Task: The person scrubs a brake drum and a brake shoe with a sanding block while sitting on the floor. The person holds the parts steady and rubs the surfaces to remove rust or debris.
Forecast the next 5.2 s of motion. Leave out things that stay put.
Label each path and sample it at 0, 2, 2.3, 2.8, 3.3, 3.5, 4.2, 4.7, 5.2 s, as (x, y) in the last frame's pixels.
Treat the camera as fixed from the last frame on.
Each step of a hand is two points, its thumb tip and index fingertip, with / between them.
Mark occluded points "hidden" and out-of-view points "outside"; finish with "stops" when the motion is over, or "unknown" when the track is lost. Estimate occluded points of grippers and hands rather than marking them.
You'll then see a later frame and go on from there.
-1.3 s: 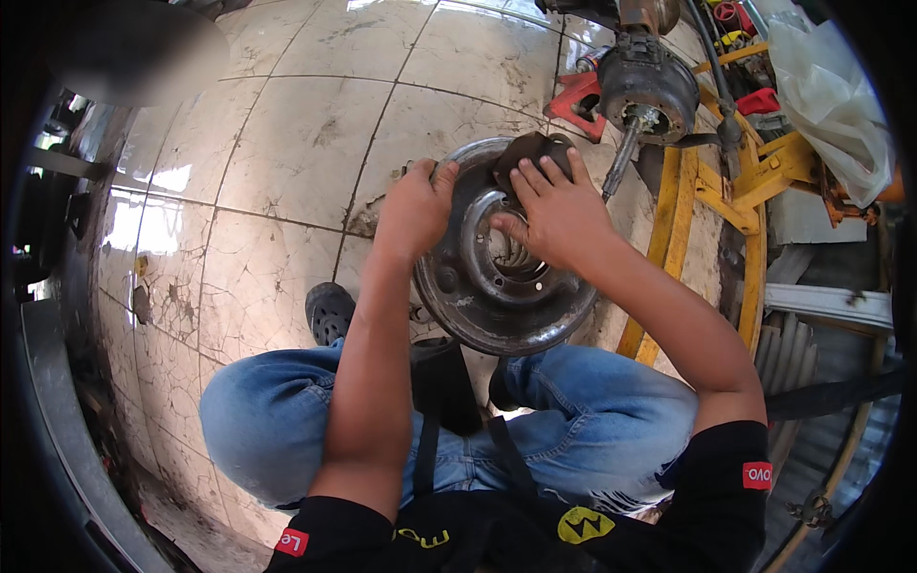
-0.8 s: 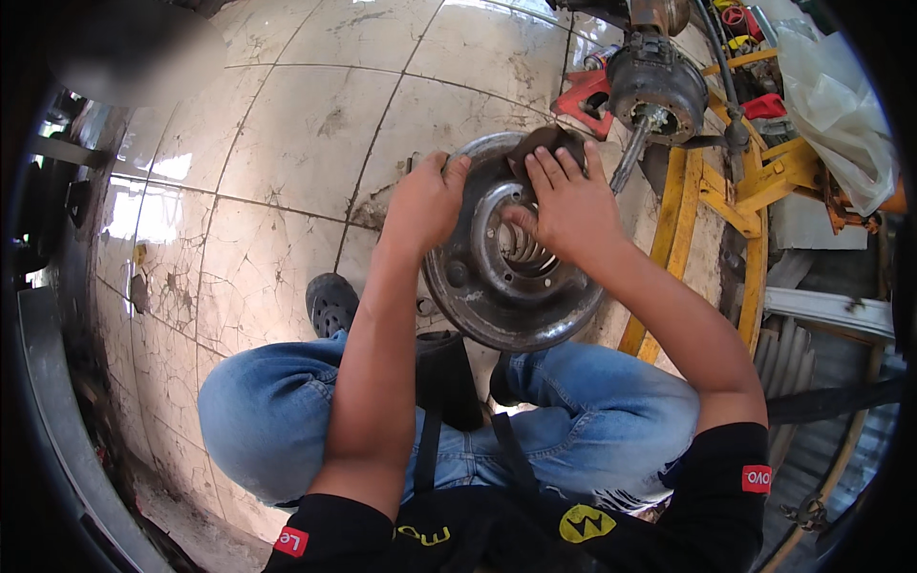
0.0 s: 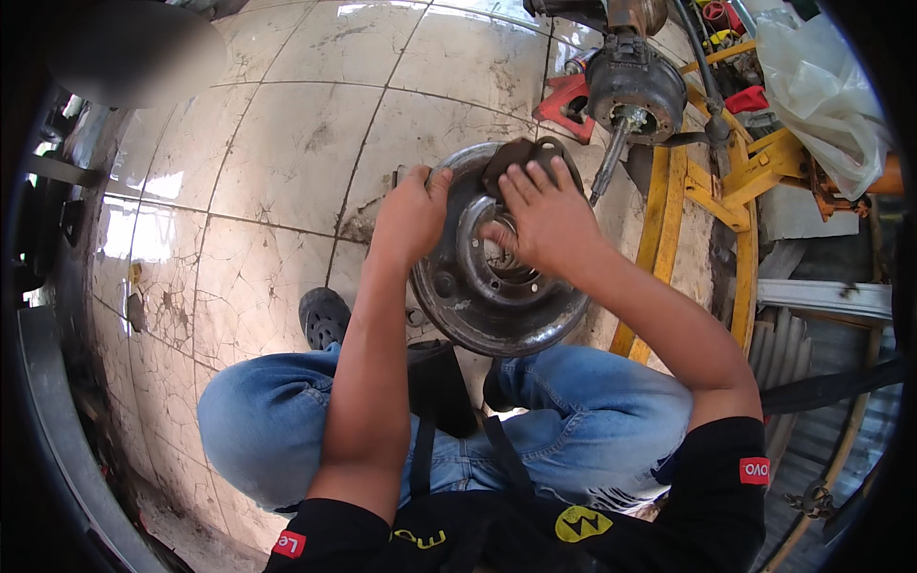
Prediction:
dark brown sanding pad: (517, 159) (528, 147) (572, 91) (539, 150) (557, 150) (561, 150) (530, 171) (528, 173) (549, 155)
right hand: (489, 227)/(512, 169) (542, 171)/(540, 158) (579, 127)/(573, 117) (535, 202)/(530, 173) (528, 193)/(538, 176) (528, 195)/(534, 169) (523, 199)/(532, 175) (521, 198)/(531, 178) (542, 168)/(552, 171)

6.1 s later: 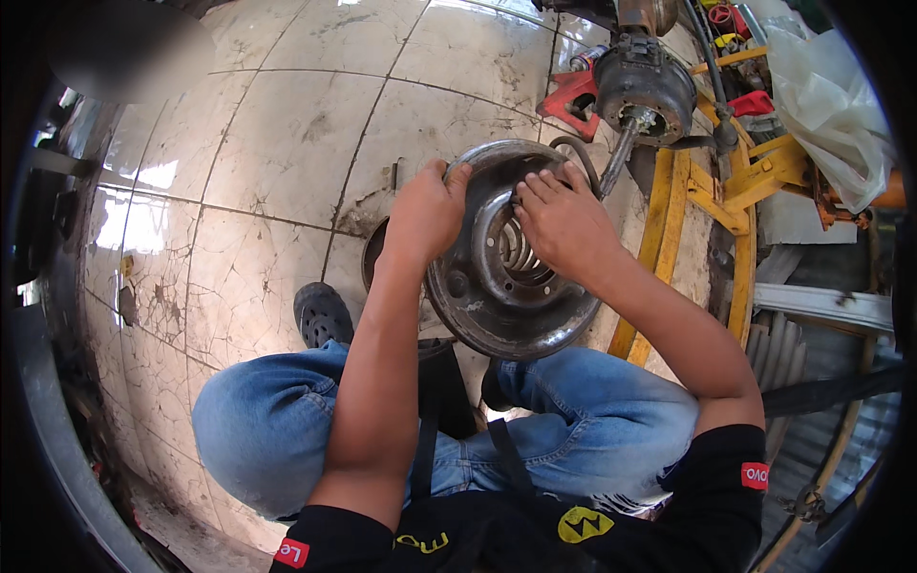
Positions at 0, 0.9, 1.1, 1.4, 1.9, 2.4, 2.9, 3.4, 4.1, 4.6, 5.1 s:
dark brown sanding pad: (533, 176) (537, 166) (536, 169) (536, 164) (539, 165) (540, 163) (538, 166) (538, 167) (555, 112) (556, 151) (556, 149)
right hand: (526, 204)/(531, 180) (521, 202)/(525, 179) (518, 205)/(522, 182) (519, 199)/(521, 178) (522, 204)/(519, 182) (523, 202)/(520, 182) (523, 204)/(523, 184) (518, 208)/(523, 186) (559, 142)/(557, 125) (541, 190)/(545, 169) (536, 187)/(543, 167)

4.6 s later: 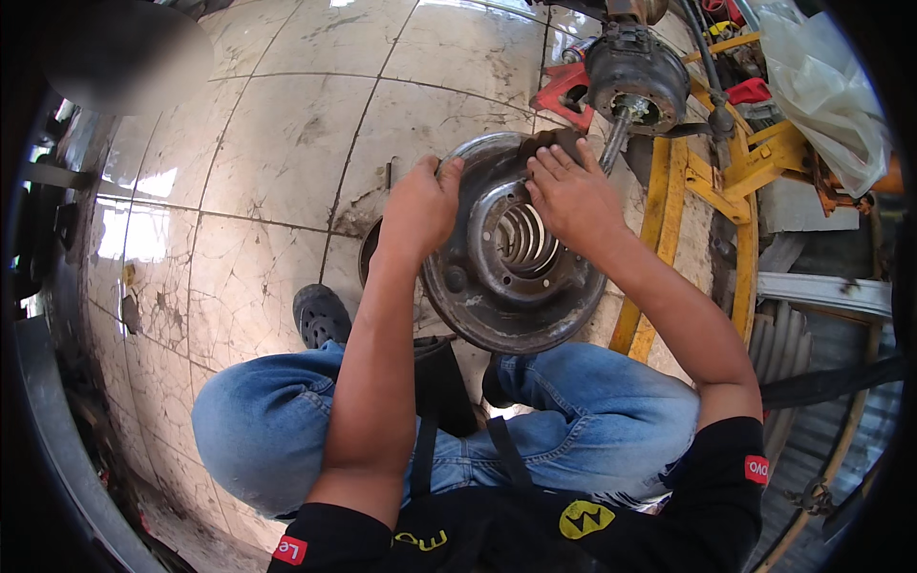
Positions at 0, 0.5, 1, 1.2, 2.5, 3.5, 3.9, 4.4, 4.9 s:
dark brown sanding pad: (547, 146) (548, 144) (545, 145) (535, 151) (583, 269) (586, 249) (590, 264) (527, 317) (502, 330)
left hand: (455, 160)/(433, 170) (460, 161)/(437, 169) (461, 161)/(438, 169) (460, 161)/(437, 170) (462, 153)/(436, 153) (451, 149)/(431, 154) (454, 149)/(429, 151) (450, 149)/(428, 152) (457, 149)/(435, 154)
right hand: (534, 186)/(538, 165) (529, 183)/(536, 163) (525, 189)/(528, 166) (521, 192)/(521, 169) (542, 307)/(568, 259) (535, 309)/(566, 250) (544, 317)/(584, 266) (515, 365)/(537, 307) (489, 376)/(512, 316)

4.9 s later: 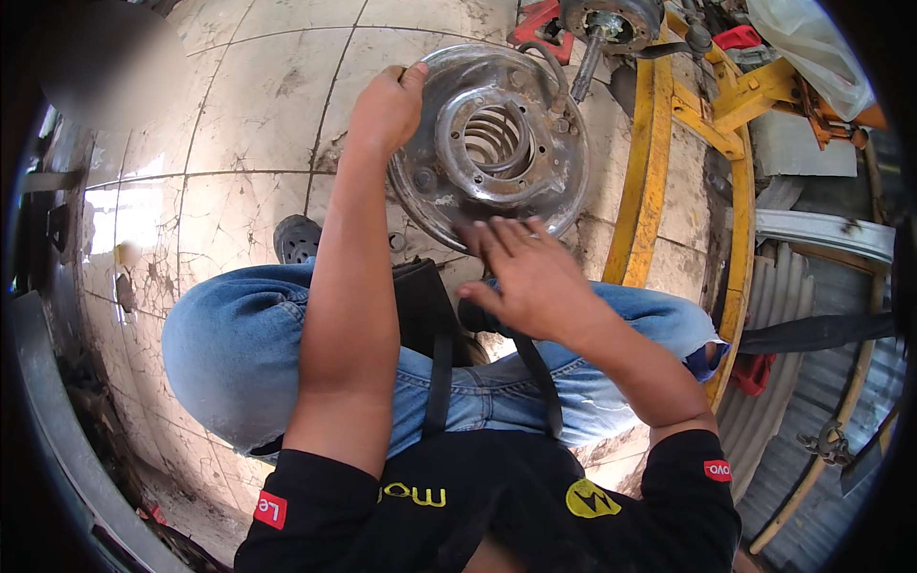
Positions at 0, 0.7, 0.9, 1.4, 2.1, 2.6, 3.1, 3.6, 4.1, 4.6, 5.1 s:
dark brown sanding pad: (480, 236) (465, 183) (448, 167) (453, 173) (452, 163) (452, 177) (470, 203) (487, 229) (518, 223) (494, 231) (465, 219)
right hand: (470, 284)/(491, 224) (471, 243)/(469, 186) (446, 246)/(452, 181) (450, 254)/(452, 190) (452, 245)/(449, 181) (455, 258)/(451, 194) (482, 271)/(471, 218) (478, 279)/(485, 221) (487, 269)/(523, 217) (459, 262)/(503, 220) (435, 260)/(477, 218)

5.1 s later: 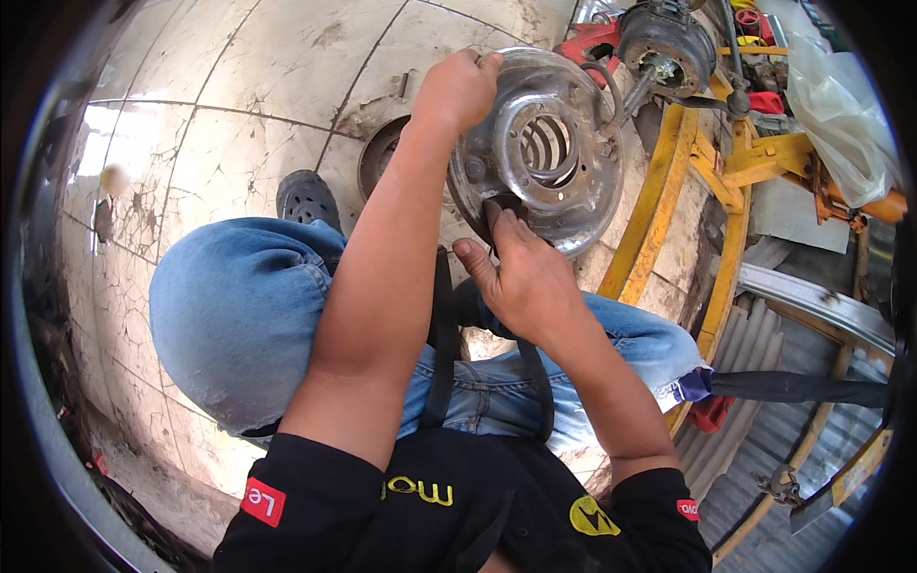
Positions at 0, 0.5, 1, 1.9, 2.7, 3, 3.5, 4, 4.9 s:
dark brown sanding pad: (502, 213) (498, 214) (534, 234) (553, 234) (573, 218) (582, 236) (592, 226) (583, 231) (554, 239)
right hand: (467, 248)/(508, 215) (465, 259)/(510, 221) (488, 266)/(536, 226) (552, 280)/(568, 225) (565, 261)/(568, 224) (520, 270)/(544, 236) (580, 266)/(564, 228) (568, 265)/(553, 232) (568, 272)/(543, 236)

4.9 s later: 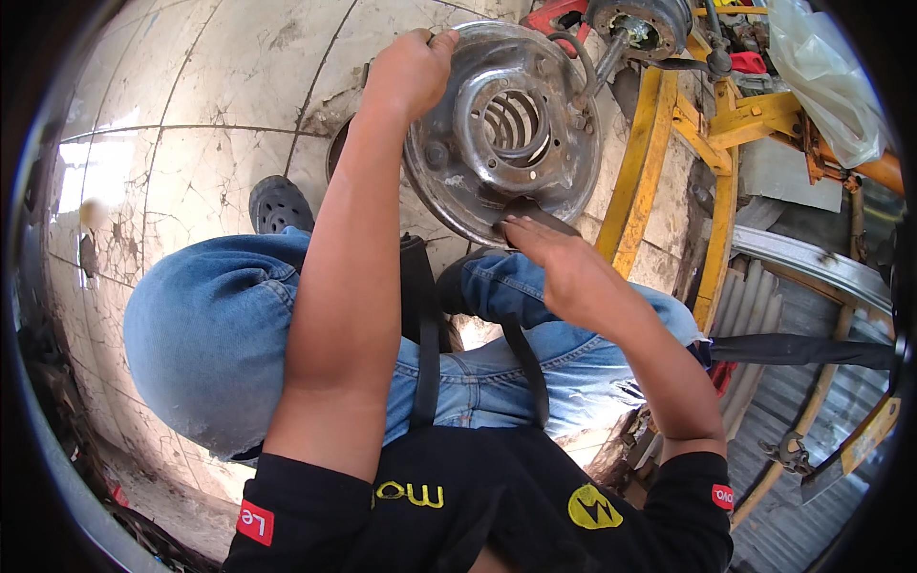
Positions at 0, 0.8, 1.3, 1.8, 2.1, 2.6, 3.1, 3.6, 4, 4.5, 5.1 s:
dark brown sanding pad: (536, 221) (569, 206) (573, 203) (567, 207) (542, 220) (572, 206) (571, 207) (573, 210) (565, 206) (613, 191) (553, 181)
right hand: (554, 254)/(525, 219) (566, 248)/(538, 217) (563, 251)/(530, 218) (572, 246)/(537, 209) (564, 258)/(526, 225) (574, 248)/(552, 212) (558, 248)/(542, 214) (561, 246)/(544, 212) (555, 250)/(534, 216) (597, 214)/(581, 156) (534, 209)/(553, 182)

